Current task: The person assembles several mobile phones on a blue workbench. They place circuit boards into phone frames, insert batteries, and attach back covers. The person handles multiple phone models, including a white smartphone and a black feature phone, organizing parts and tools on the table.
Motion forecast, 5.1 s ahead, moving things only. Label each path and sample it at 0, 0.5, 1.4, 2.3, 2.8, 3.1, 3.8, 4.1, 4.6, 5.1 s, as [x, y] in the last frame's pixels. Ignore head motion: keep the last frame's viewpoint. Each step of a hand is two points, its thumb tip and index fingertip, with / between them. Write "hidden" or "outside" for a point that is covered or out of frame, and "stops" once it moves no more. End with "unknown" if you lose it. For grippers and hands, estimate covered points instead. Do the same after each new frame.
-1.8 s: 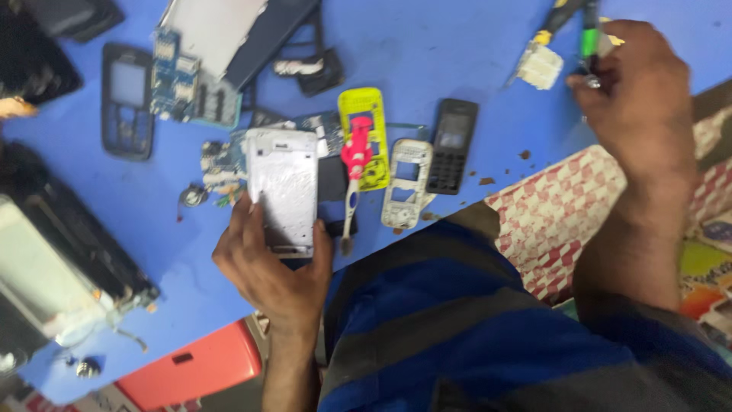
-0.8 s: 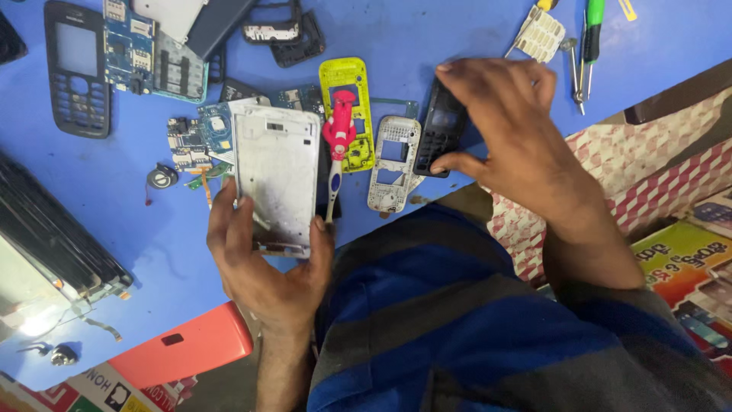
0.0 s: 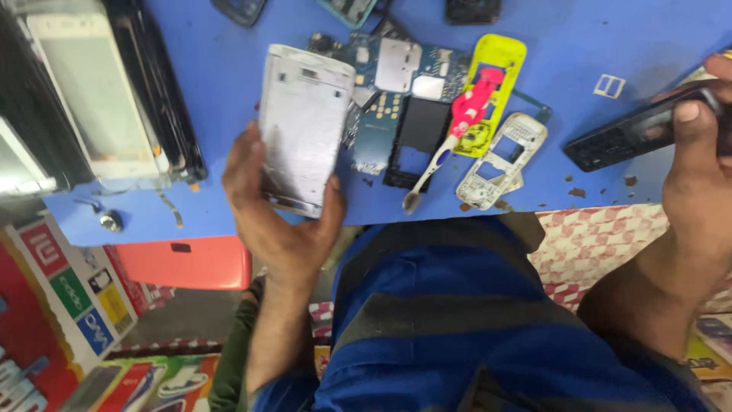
white smartphone frame: [304, 130] [240, 154] [225, 152] stops
black phone front cover: [640, 130] [616, 117] hidden [618, 104] stops
large blue circuit board: [409, 66] [409, 66] [486, 39] [477, 112] [474, 113] [475, 116] [475, 121] [477, 108] [461, 138] [453, 104]
teal circuit board: [377, 132] [377, 132] [377, 132] [365, 128] [356, 121] [362, 119] [373, 136] [342, 137] [441, 135] [448, 141]
small green circuit board: [335, 104] [335, 104] [335, 104] [328, 116] [326, 117] hidden hidden hidden hidden hidden
left hand: [330, 177]/[256, 146] [278, 180]/[214, 171] [379, 161]/[338, 130] [347, 173]/[327, 130] [337, 158]/[318, 116] [342, 155]/[319, 108] [337, 144]/[339, 138] [332, 164]/[313, 146] [411, 170]/[407, 120] [415, 160]/[399, 143]
right hand: [689, 121]/[710, 84] [635, 88]/[664, 44] [488, 81]/[480, 30] [458, 142]/[463, 78] [459, 153]/[467, 87] [461, 155]/[471, 92] [470, 163]/[478, 94] [467, 156]/[476, 76] [443, 159]/[455, 119] [492, 136]/[461, 121]

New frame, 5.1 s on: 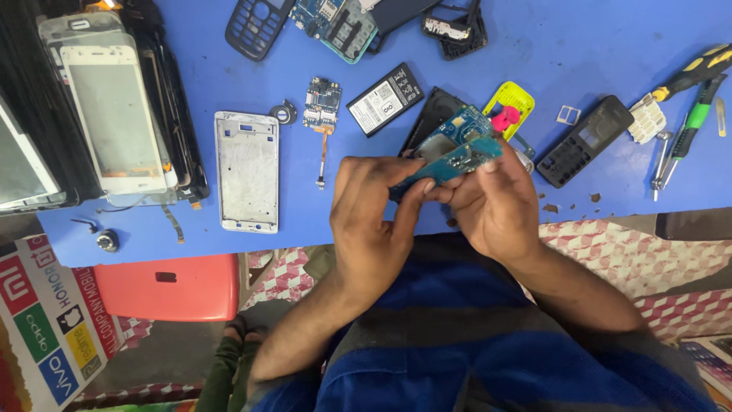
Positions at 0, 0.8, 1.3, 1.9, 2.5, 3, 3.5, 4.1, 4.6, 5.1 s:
large blue circuit board: [448, 135] [450, 141] [473, 147] [468, 153] [471, 134] [493, 148] [494, 146] [484, 143] [490, 125] [666, 192]
small green circuit board: hidden [468, 147] [501, 152] [486, 148] [502, 130] [527, 132] [531, 129] [520, 130] [516, 128] hidden
small circuit board with flex cable: [323, 103] [323, 103] [323, 103] [332, 117] [482, 162] [509, 167] [507, 170] [501, 164] hidden hidden
blue board with white keypad contacts: [315, 14] [315, 14] [315, 14] [315, 14] [315, 14] [315, 14] outside [334, 58] [475, 170] [648, 218]
left hand: [426, 179]/[414, 163] [446, 206]/[451, 183] [347, 142]/[311, 113] [342, 143]/[309, 91] [484, 196]/[477, 185] [393, 108]/[377, 79] [332, 27]/outside [343, 78]/[338, 71] [472, 170]/[467, 158] [484, 215]/[486, 193]
right hand: [492, 160]/[463, 147] [462, 171]/[465, 137] [497, 163]/[497, 136] [480, 163]/[499, 105] [501, 151]/[494, 102] [511, 160]/[525, 105] [516, 162]/[527, 109] [499, 158]/[518, 95] [501, 162]/[508, 100] [642, 217]/[682, 181]

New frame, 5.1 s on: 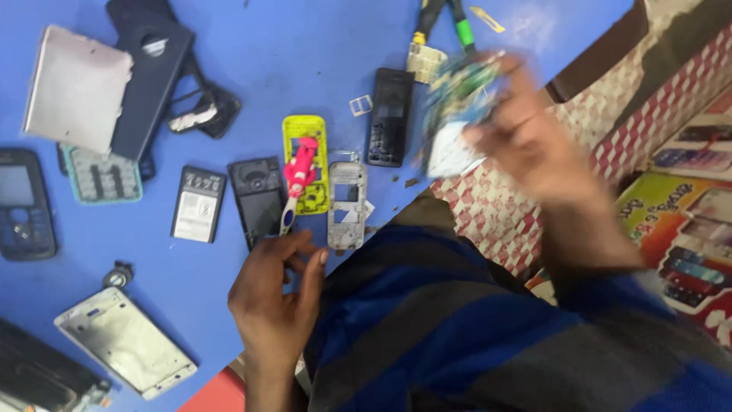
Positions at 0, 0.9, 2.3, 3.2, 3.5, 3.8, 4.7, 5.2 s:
black phone front cover: [390, 117] [390, 117] [371, 121] [378, 118] stops
blue board with white keypad contacts: [457, 137] [550, 21] [533, 27] stops
pink and white toothbrush: [297, 183] [297, 183] [297, 185] [284, 159] [311, 140] [298, 153] hidden hidden
neon yellow phone frame: [305, 164] [305, 164] [305, 164] [294, 135] [329, 102] [317, 100] [312, 109] [312, 109]
small white feature phone frame: [347, 205] [347, 205] [347, 205] [332, 224] [325, 232] stops
left hand: [322, 249]/[303, 235] [251, 253]/[235, 245] [354, 235]/[310, 220] [293, 263]/[282, 241] [270, 274]/[257, 250] [262, 274]/[247, 254] [276, 243]/[220, 230] [277, 236]/[226, 226]
right hand: [455, 137]/[459, 84] [560, 5]/outside [382, 177]/[354, 89] [318, 174]/[241, 101] [336, 130]/[302, 78] [324, 167]/[275, 130] unknown

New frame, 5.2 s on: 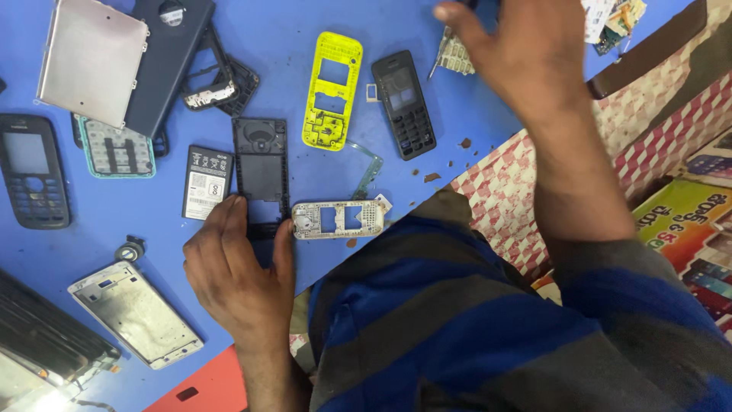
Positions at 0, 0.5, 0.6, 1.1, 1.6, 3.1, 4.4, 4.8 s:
small white feature phone frame: [337, 220] [337, 220] [337, 220] [337, 220] [337, 220] [337, 220] [336, 196] [339, 202]
black phone rear frame: [262, 176] [267, 175] [268, 174] [269, 171] [242, 190] [203, 233] [191, 231] [191, 231]
yellow and black screwdriver: hidden hidden hidden [531, 26] [512, 17] stops
rubber phone keypad: [456, 53] [456, 53] [456, 53] [456, 53] [449, 46] [339, 226] [360, 202] [362, 205]
left hand: [289, 215]/[239, 201] [290, 221]/[244, 205] [289, 220]/[246, 204] [291, 211]/[247, 198] [272, 223]/[217, 205] [247, 252]/[201, 246] [334, 234]/[320, 219] [328, 230]/[319, 210]
right hand: [452, 17]/[480, 1] [590, 3]/[573, 3] [586, 14]/[580, 7] [557, 41]/[563, 10] [462, 67]/[457, 37] [343, 258]/[314, 230] [360, 197]/[350, 191] [368, 195]/[347, 192]

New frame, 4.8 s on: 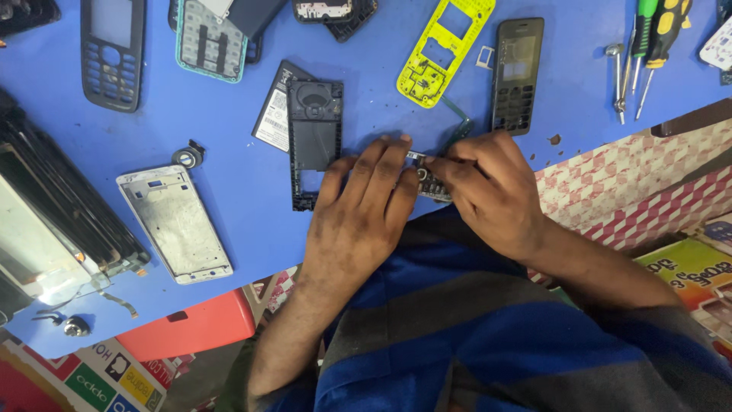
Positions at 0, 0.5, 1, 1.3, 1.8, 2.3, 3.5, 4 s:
black phone front cover: [517, 77] [513, 82] [533, 79] [516, 67] [534, 66] stops
neon yellow phone frame: [444, 48] [444, 48] [428, 38] [424, 47] stops
small white feature phone frame: [419, 169] [417, 175] [417, 175] [417, 175] [402, 171] [484, 140] [506, 113] [506, 113]
black phone rear frame: [315, 143] [315, 143] [315, 143] [315, 143] [291, 153] [324, 191] [332, 179] [332, 179]
rubber phone keypad: [432, 181] [430, 177] [430, 177] [430, 177] [424, 177] [507, 146] hidden hidden
left hand: [406, 193]/[406, 169] [430, 140]/[417, 96] [414, 104]/[397, 54] [369, 149]/[343, 123] [332, 189]/[267, 164] [326, 228]/[292, 194] [396, 210]/[398, 187] [426, 192]/[428, 171]
right hand: [448, 172]/[436, 161] [495, 110]/[552, 50] [518, 119]/[567, 44] [489, 129]/[520, 72] [407, 201]/[402, 150] [484, 154]/[487, 127] [470, 165]/[475, 157] [469, 157]/[479, 154]

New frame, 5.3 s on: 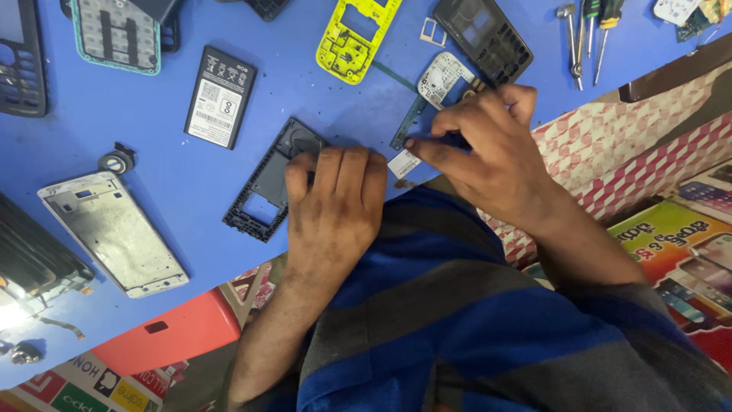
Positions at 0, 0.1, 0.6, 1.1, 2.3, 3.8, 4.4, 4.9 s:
black phone front cover: [484, 38] [484, 38] [484, 38] [484, 38] [484, 38] [474, 41] [498, 54] [482, 27]
small white label: [404, 162] [405, 163] [407, 162] [410, 160] [366, 214] [342, 188] [355, 187] [352, 194]
left hand: [375, 173]/[370, 159] [372, 172]/[367, 158] [375, 180]/[373, 159] [376, 187]/[377, 166] [349, 238]/[354, 219] [335, 202]/[327, 200] [345, 184]/[333, 179] [336, 181]/[323, 176]
right hand: [426, 154]/[419, 150] [426, 154]/[420, 150] [435, 146]/[418, 152] [461, 132]/[444, 139] [415, 164]/[391, 174] [476, 94]/[516, 13] [531, 49]/[539, 28] [456, 74]/[455, 46]

